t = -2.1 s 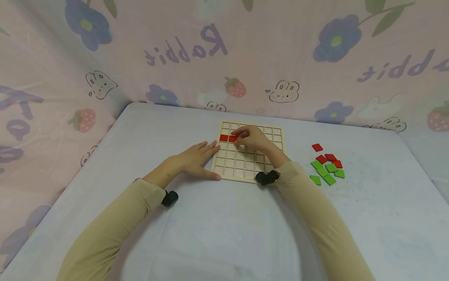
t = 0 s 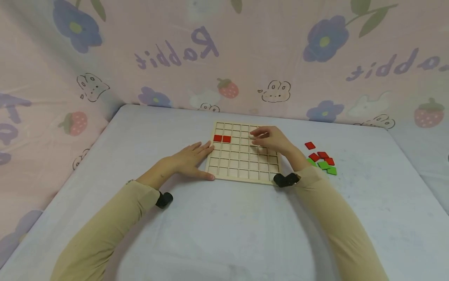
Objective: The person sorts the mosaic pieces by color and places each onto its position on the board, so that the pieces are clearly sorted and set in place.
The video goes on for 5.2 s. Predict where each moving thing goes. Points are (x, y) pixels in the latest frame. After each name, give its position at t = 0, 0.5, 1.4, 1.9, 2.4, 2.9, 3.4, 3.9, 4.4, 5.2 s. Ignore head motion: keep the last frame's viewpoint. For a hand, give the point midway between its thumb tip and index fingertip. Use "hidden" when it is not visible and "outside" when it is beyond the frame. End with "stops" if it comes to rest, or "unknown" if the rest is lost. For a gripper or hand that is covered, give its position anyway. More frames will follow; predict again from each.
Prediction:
right hand: (255, 138) (261, 138) (272, 140) (278, 139) (283, 140) (290, 141) (297, 141) (300, 143) (306, 145) (303, 147)

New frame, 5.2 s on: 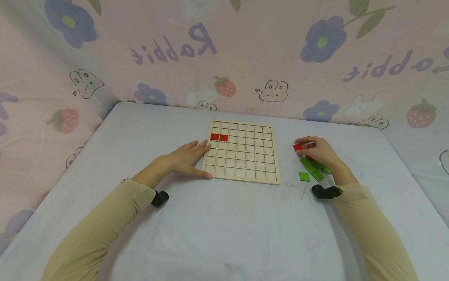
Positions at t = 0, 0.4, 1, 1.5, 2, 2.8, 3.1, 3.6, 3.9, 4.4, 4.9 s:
red square tile: (298, 148) (297, 148) (295, 147) (294, 148) (291, 147) (285, 144) (282, 141) (277, 138) (273, 137) (266, 136) (258, 135)
right hand: (299, 147) (298, 148) (297, 148) (295, 149) (292, 147) (286, 144) (283, 140) (278, 138) (274, 137) (267, 136) (258, 135)

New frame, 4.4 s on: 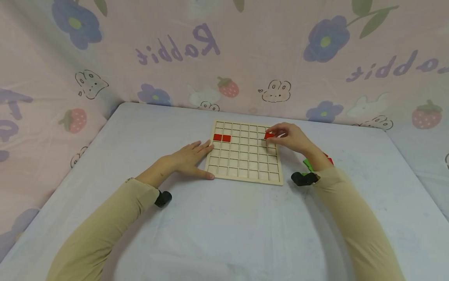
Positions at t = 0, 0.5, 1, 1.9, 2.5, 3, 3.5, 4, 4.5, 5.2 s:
red square tile: (269, 136) (261, 135) (254, 134) (244, 136) (241, 138) (240, 138) (237, 139) stops
right hand: (270, 136) (261, 136) (254, 136) (244, 138) (240, 140) (239, 139) (237, 139) (237, 138) (240, 137) (247, 136)

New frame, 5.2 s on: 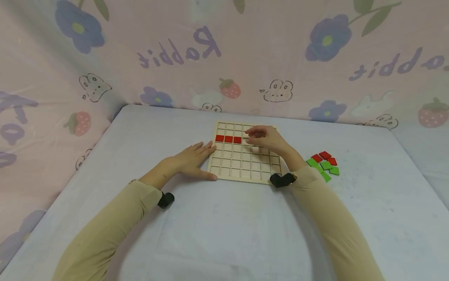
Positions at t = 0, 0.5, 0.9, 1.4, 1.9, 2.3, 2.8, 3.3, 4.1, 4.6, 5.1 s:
right hand: (249, 137) (256, 138) (262, 139) (272, 139) (282, 138) (289, 139) (296, 140) (303, 142) (315, 145) (319, 146) (324, 147)

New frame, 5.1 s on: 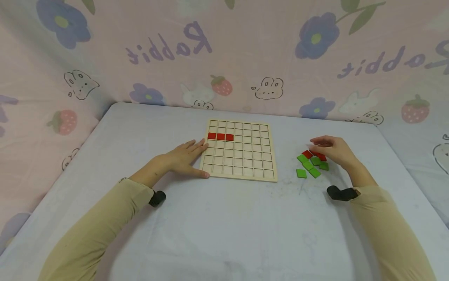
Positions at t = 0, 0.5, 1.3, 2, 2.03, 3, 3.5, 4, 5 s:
red square tile: (314, 151) (315, 151) (314, 150) (311, 148) (311, 148) (304, 144) (296, 141) (288, 139) (272, 137)
right hand: (314, 144) (316, 147) (315, 149) (313, 147) (313, 147) (305, 142) (298, 141) (292, 139) (274, 137)

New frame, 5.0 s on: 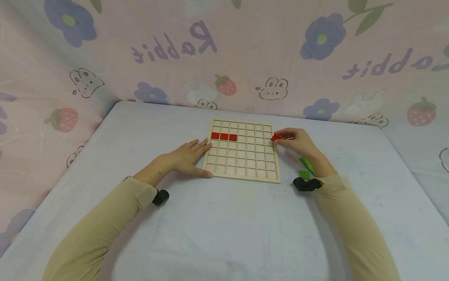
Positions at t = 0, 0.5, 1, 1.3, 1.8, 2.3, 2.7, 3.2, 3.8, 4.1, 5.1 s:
red square tile: (276, 138) (271, 138) (264, 136) (260, 137) (252, 138) (248, 138) (246, 139) (245, 139) stops
right hand: (278, 137) (273, 137) (266, 135) (261, 136) (254, 137) (249, 138) (248, 139) (246, 138) (243, 138) (244, 138) (254, 137)

